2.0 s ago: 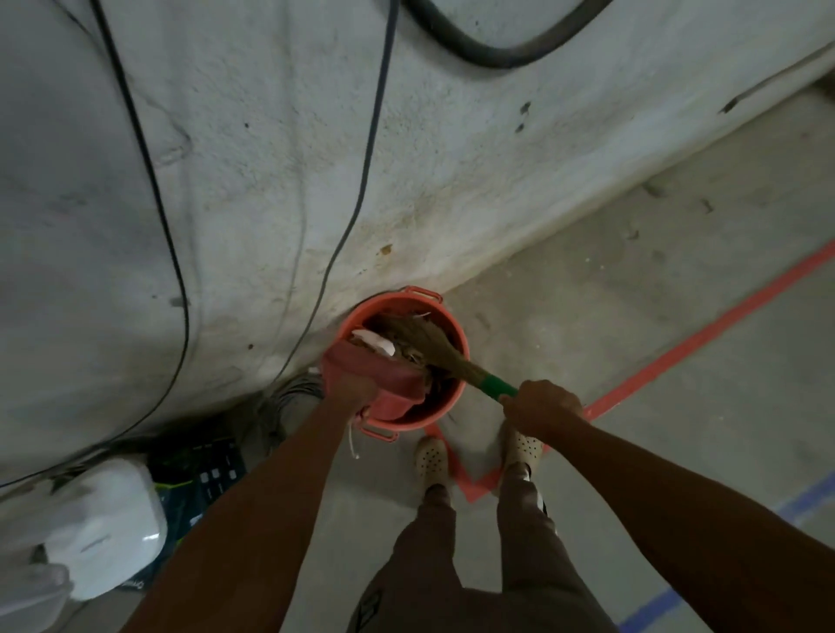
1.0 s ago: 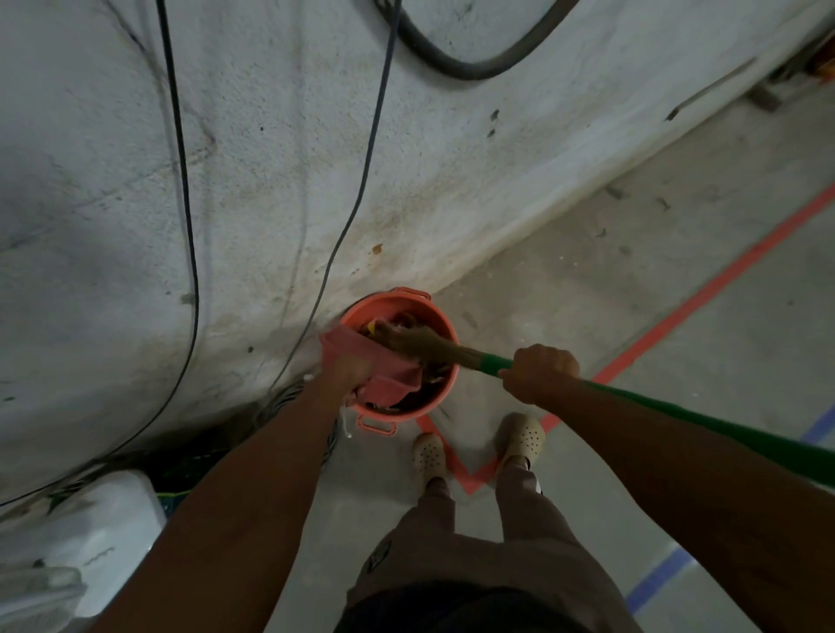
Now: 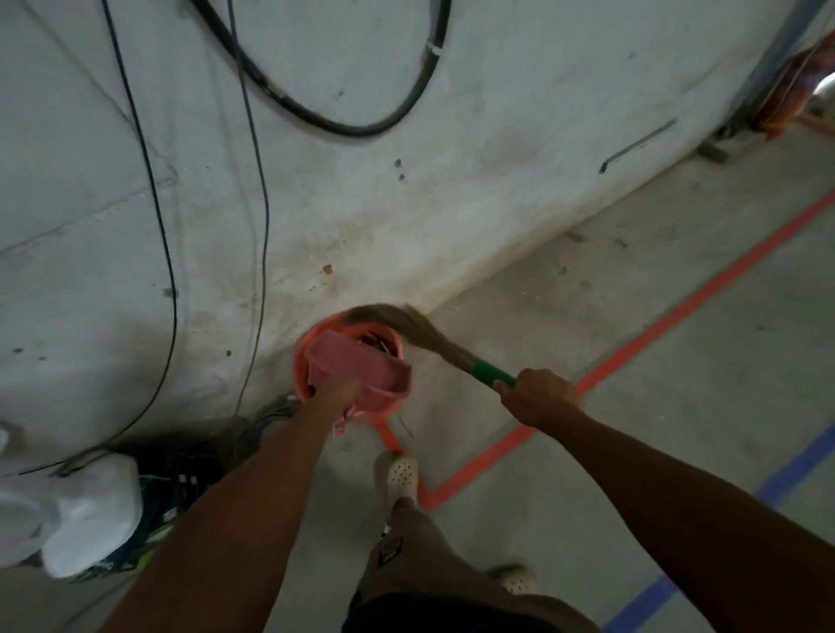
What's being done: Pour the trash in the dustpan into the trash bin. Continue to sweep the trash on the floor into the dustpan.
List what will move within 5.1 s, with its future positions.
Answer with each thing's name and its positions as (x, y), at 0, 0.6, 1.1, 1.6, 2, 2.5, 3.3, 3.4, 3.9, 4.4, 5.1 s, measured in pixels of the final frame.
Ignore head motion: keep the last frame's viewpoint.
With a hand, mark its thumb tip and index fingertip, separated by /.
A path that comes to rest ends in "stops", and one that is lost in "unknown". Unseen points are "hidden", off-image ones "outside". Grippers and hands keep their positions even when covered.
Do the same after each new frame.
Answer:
pink dustpan: (359, 369) (669, 301) outside outside outside outside outside outside outside outside outside
grass broom with green handle: (476, 369) (825, 397) outside outside outside outside outside outside outside outside outside
left hand: (356, 390)/(358, 404) (643, 338)/(634, 354) outside outside outside outside outside outside outside outside outside
right hand: (498, 379)/(526, 391) outside outside outside outside outside outside outside outside outside outside

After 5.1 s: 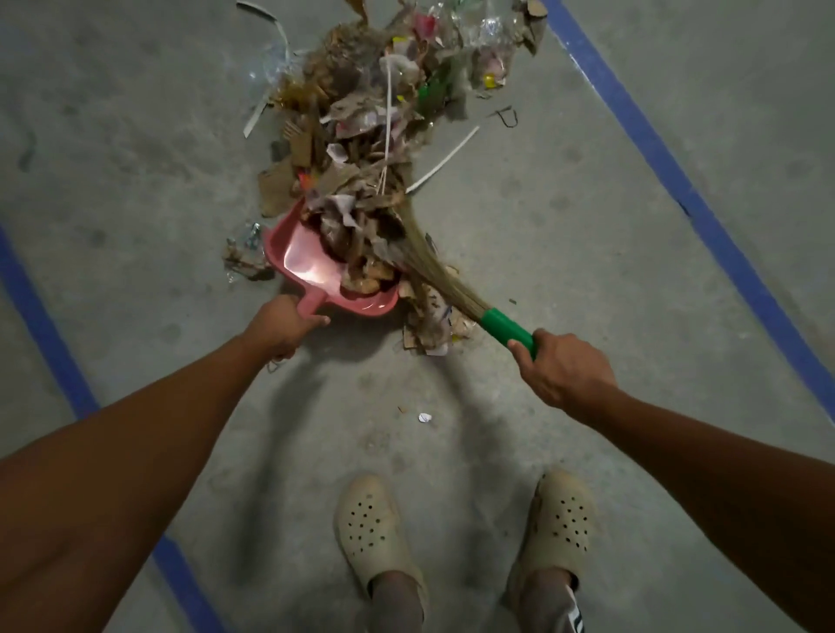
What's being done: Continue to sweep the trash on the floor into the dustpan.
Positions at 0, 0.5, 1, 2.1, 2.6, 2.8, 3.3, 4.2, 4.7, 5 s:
pink dustpan: (326, 270) (306, 326) (378, 361) (273, 285) (285, 277) (258, 305) (348, 268) (396, 259) (417, 232) (425, 235)
grass broom with green handle: (489, 318) (579, 372) (524, 421) (476, 303) (528, 293) (501, 290) (474, 343) (571, 309) (678, 257) (655, 239)
pile of cardboard and plastic scraps: (365, 144) (369, 152) (370, 159) (354, 146) (362, 148) (357, 148) (347, 136) (350, 115) (351, 104) (355, 109)
left hand: (326, 318)/(306, 323) (272, 432)/(264, 431) (351, 441)/(343, 440) (258, 358)/(252, 363) (267, 363)/(255, 370) (226, 378)/(220, 388) (331, 327)/(326, 328) (357, 329)/(349, 325) (379, 297)/(374, 298) (382, 296)/(374, 298)
right hand: (514, 336)/(538, 348) (601, 408)/(617, 435) (541, 449)/(558, 475) (487, 324)/(507, 356) (541, 325)/(553, 361) (512, 311)/(529, 347) (493, 371)/(514, 391) (589, 332)/(604, 361) (691, 287)/(694, 328) (665, 261)/(676, 305)

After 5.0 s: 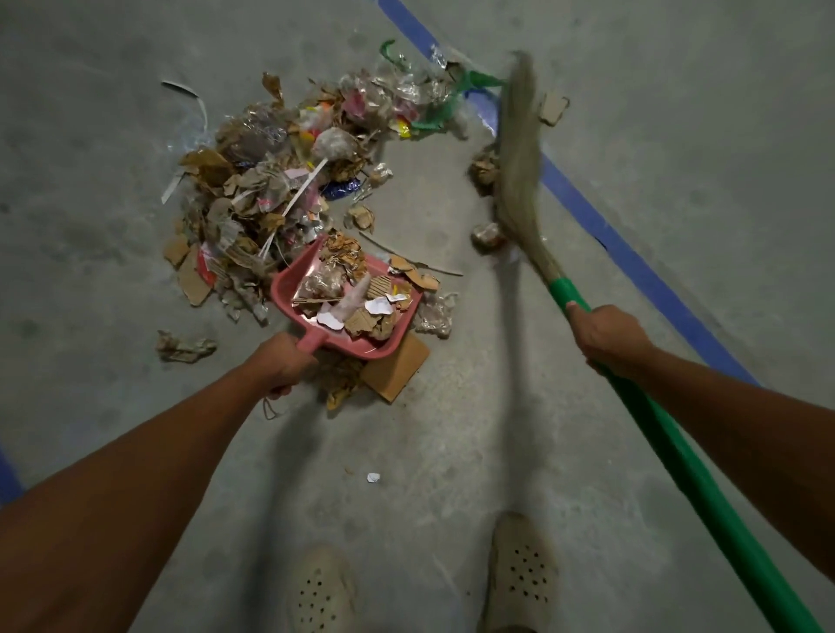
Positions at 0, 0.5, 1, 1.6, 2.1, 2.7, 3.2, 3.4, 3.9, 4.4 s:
pink dustpan: (346, 300) (339, 315) (315, 374) (257, 480) (315, 429) (217, 558) hidden hidden hidden hidden
grass broom with green handle: (560, 285) (470, 376) (526, 401) (501, 449) (440, 482) outside hidden hidden hidden hidden
pile of cardboard and plastic scraps: (277, 183) (254, 194) (207, 232) (219, 86) stops
left hand: (306, 365)/(301, 367) (315, 382)/(314, 377) (281, 478)/(276, 477) (206, 579)/(205, 579) (280, 503)/(275, 503) outside unknown
right hand: (570, 306)/(589, 345) (493, 400)/(512, 424) (554, 434)/(577, 467) (513, 474)/(536, 509) (457, 509)/(483, 531) outside unknown

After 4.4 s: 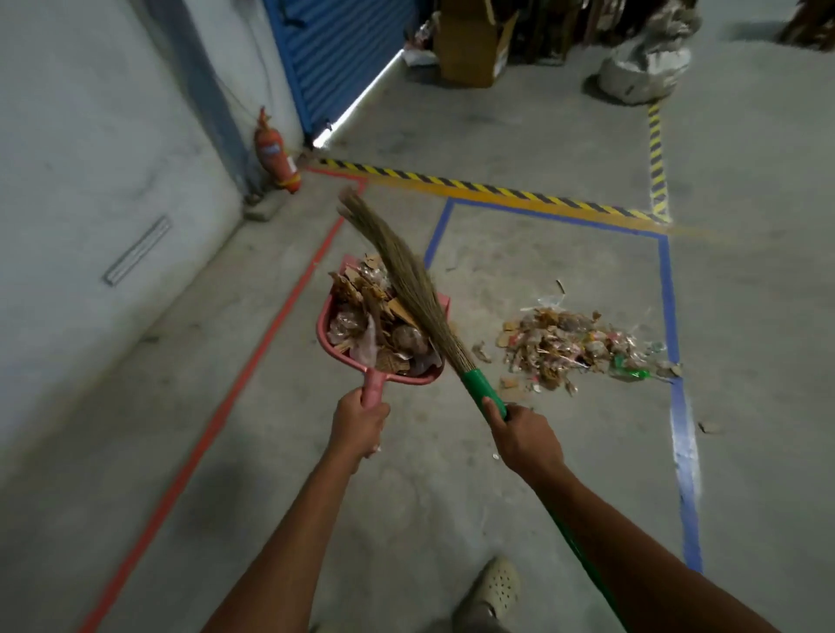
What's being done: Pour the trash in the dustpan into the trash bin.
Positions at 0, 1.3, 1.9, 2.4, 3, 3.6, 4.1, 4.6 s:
pink dustpan: (382, 330) outside outside outside outside outside outside outside
grass broom with green handle: (471, 376) outside outside outside outside outside outside outside
left hand: (381, 412)/(378, 413) outside outside outside outside outside outside outside
right hand: (484, 399)/(500, 430) outside outside outside outside outside outside outside

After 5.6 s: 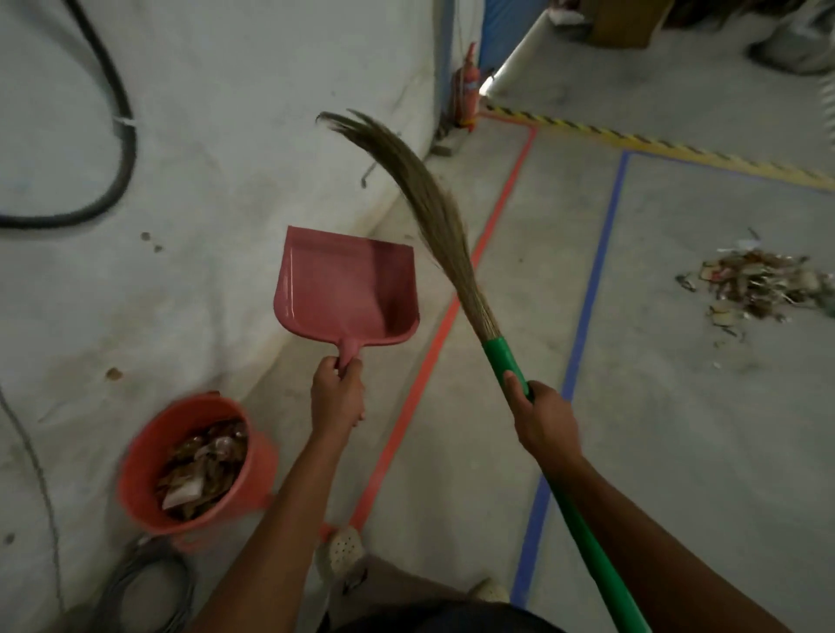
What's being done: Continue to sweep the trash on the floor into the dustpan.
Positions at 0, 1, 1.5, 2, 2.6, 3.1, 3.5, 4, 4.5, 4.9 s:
pink dustpan: (347, 290) (751, 149) (820, 144) (741, 205) (691, 255) (730, 240) (728, 230) (715, 247) (735, 268) (728, 266)
grass broom with green handle: (494, 343) outside outside (796, 270) (741, 313) (803, 305) (823, 302) (767, 307) (752, 291) (767, 307)
pile of cardboard and plastic scraps: (763, 287) (763, 287) (763, 287) (763, 287) (763, 287) (796, 252) (807, 245) (795, 247) (794, 240) (802, 236)
left hand: (356, 361)/(353, 375) (724, 194)/(717, 202) (798, 171)/(789, 177) (721, 220)/(716, 221) (675, 262)/(670, 263) (712, 242)/(704, 241) (708, 228)/(701, 223) (693, 228)/(693, 226) (718, 257)/(717, 258) (707, 254)/(710, 254)
right hand: (507, 373)/(517, 412) outside outside (800, 276)/(799, 290) (742, 316)/(736, 328) (802, 309)/(793, 318) (817, 306)/(802, 312) (763, 306)/(751, 317) (748, 291)/(737, 299) (761, 306)/(752, 314)

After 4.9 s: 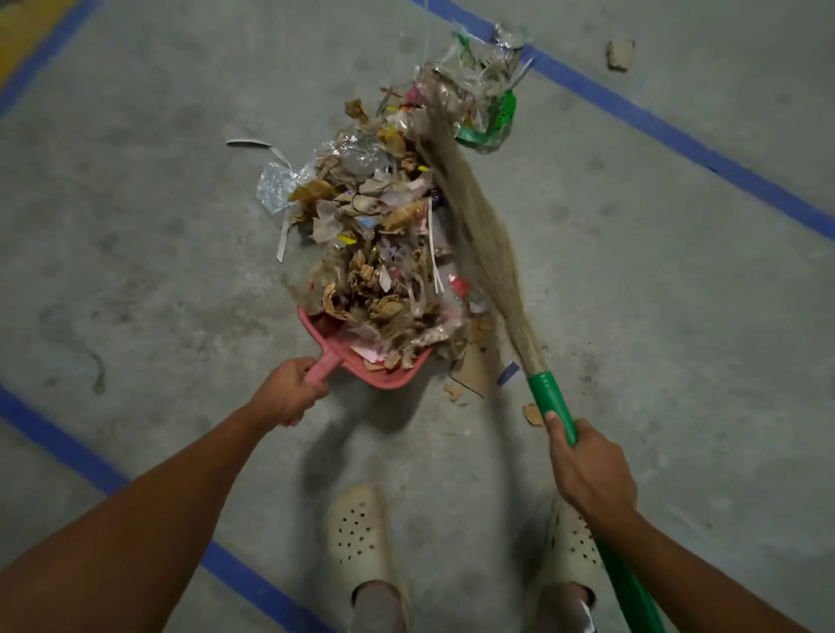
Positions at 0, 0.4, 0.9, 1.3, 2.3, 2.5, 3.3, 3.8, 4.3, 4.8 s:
pink dustpan: (365, 346) (354, 342) (393, 325) (415, 333) hidden hidden hidden hidden hidden hidden
grass broom with green handle: (540, 377) (517, 351) (493, 359) (556, 383) hidden hidden hidden hidden hidden hidden
pile of cardboard and plastic scraps: (378, 222) (382, 230) (388, 202) (393, 157) (277, 378) (277, 378) (277, 378) (277, 378) (277, 378) hidden
left hand: (317, 391)/(318, 386) (311, 387)/(307, 385) (374, 378)/(372, 381) (404, 418)/(399, 417) unknown
right hand: (549, 414)/(561, 441) (523, 375)/(535, 411) (504, 385)/(520, 417) (574, 417)/(601, 457) unknown

